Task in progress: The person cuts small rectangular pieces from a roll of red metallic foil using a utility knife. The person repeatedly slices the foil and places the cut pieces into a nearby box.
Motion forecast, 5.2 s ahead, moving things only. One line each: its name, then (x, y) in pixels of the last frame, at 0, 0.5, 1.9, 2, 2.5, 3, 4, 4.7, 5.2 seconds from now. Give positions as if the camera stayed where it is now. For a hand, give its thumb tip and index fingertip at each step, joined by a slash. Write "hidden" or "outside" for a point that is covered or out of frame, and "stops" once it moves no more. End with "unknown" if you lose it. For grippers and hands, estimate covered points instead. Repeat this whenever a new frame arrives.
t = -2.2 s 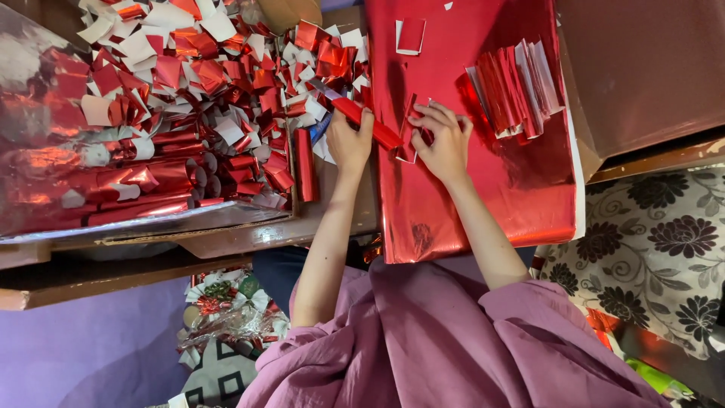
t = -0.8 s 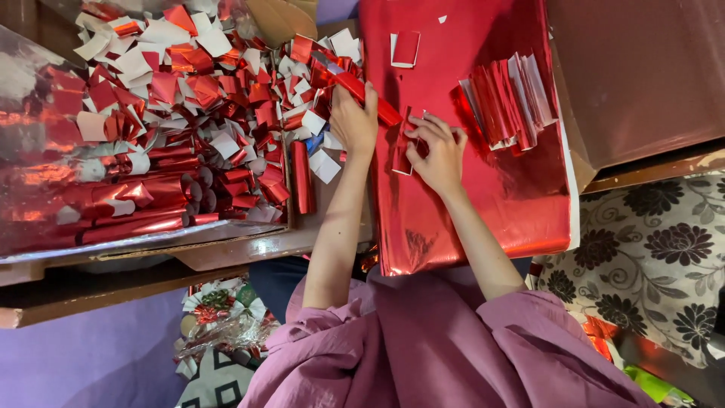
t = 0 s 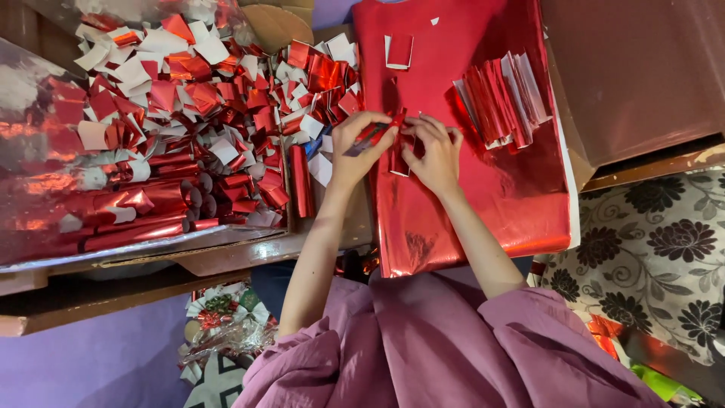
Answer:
red utility knife: (377, 129) (384, 154) (377, 169) (375, 173) (375, 201) (376, 205) (377, 210) (380, 189) (381, 155)
left hand: (395, 130)/(391, 122) (400, 145)/(398, 142) (393, 159)/(391, 155) (392, 164)/(390, 159) (394, 190)/(391, 186) (392, 191)/(389, 190) (391, 197)/(388, 196) (393, 175)/(392, 176) (397, 148)/(396, 141)

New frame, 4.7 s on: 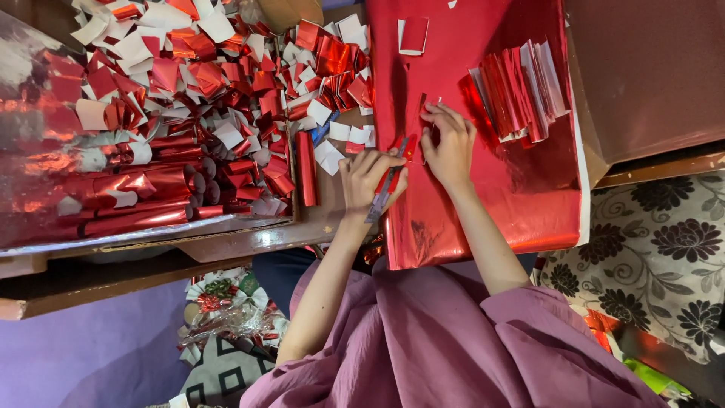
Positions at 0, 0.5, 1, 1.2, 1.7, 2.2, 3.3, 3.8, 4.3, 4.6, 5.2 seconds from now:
red utility knife: (390, 180) (392, 145) (394, 104) (360, 94) (357, 154) (366, 186) (379, 170) (359, 131) (354, 122) (343, 124) (339, 122)
folded red foil strip: (418, 130) (417, 136) (405, 135) (402, 138) (413, 131) (416, 125) (416, 133) (417, 131) stops
left hand: (404, 166)/(403, 167) (409, 138)/(408, 131) (419, 98)/(408, 87) (383, 95)/(366, 78) (363, 136)/(363, 146) (383, 182)/(369, 187) (387, 158)/(394, 170) (346, 151)/(361, 145) (386, 118)/(374, 112) (364, 114)/(358, 119) (362, 110)/(356, 115)
right hand: (426, 132)/(421, 119) (426, 132)/(422, 123) (408, 143)/(411, 123) (390, 166)/(404, 121) (407, 134)/(416, 119) (409, 131)/(418, 119) (411, 132)/(423, 119) stops

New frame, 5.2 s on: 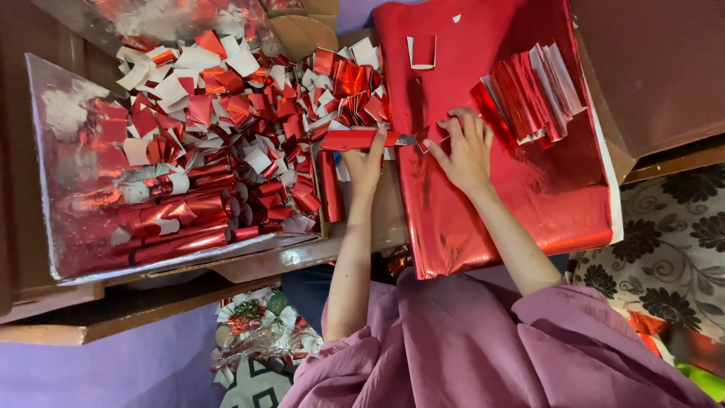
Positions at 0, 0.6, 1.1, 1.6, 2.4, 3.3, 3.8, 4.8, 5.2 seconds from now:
left hand: (383, 127)/(378, 132) (386, 126)/(380, 128) (380, 125)/(370, 123) (364, 129)/(372, 138) (363, 126)/(365, 132) (368, 131)/(364, 133) (372, 133)/(364, 135) (383, 130)/(369, 127) (381, 131)/(375, 136)

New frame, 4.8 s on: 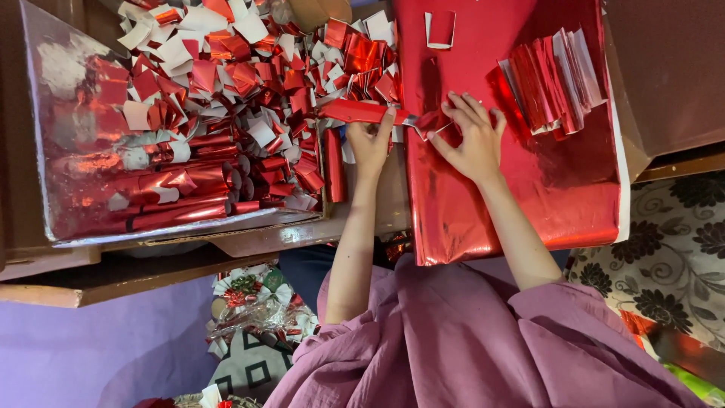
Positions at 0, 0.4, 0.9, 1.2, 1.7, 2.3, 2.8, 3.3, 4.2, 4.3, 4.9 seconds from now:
left hand: (393, 111)/(378, 107) (390, 112)/(384, 116) (385, 113)/(376, 112) (385, 110)/(376, 110) (392, 110)/(383, 110) (384, 109)/(373, 110) (385, 107)/(372, 107) (387, 110)/(372, 110) (393, 112)/(376, 109) (385, 114)/(370, 111) (370, 102)/(376, 113)
right hand: (431, 137)/(443, 109) (434, 129)/(443, 108) (433, 130)/(442, 108) (434, 130)/(442, 108) (433, 132)/(440, 109) (432, 133)/(439, 110) (432, 134)/(438, 110) (432, 135)/(437, 111) (428, 140)/(431, 122) stops

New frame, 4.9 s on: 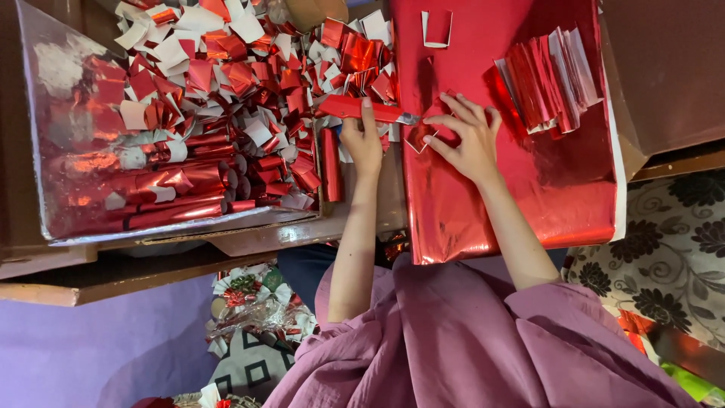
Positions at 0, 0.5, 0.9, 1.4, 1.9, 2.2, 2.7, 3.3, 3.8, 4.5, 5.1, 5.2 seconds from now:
left hand: (367, 102)/(373, 112) (365, 107)/(368, 116) (374, 104)/(372, 116) (371, 105)/(365, 110) (367, 105)/(364, 110) (372, 104)/(371, 113) (391, 107)/(378, 116) (395, 111)/(380, 117) (408, 120)/(387, 121) (415, 126)/(393, 126) (405, 117)/(394, 124) (407, 119)/(395, 129)

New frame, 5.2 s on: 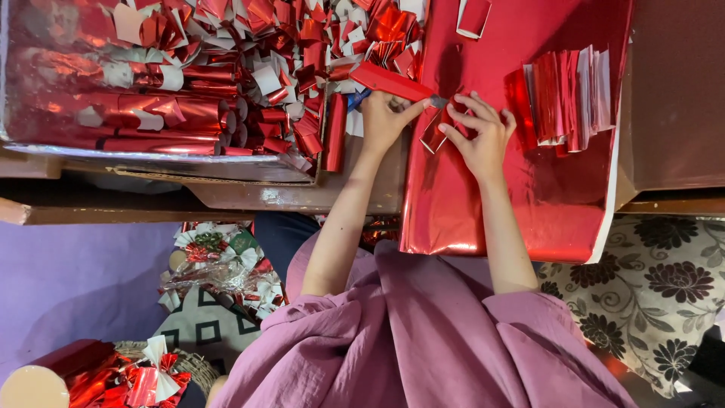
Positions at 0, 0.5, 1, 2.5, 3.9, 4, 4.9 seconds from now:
left hand: (427, 101)/(412, 109) (424, 96)/(408, 109) (420, 91)/(405, 98) (411, 82)/(401, 98) (424, 91)/(414, 90) (425, 90)/(415, 88) (401, 86)/(399, 79)
right hand: (440, 126)/(446, 110) (439, 125)/(446, 109) (450, 120)/(459, 96) (445, 121)/(450, 111) (440, 124)/(452, 106) (440, 123)/(452, 105) (457, 111)/(460, 104)

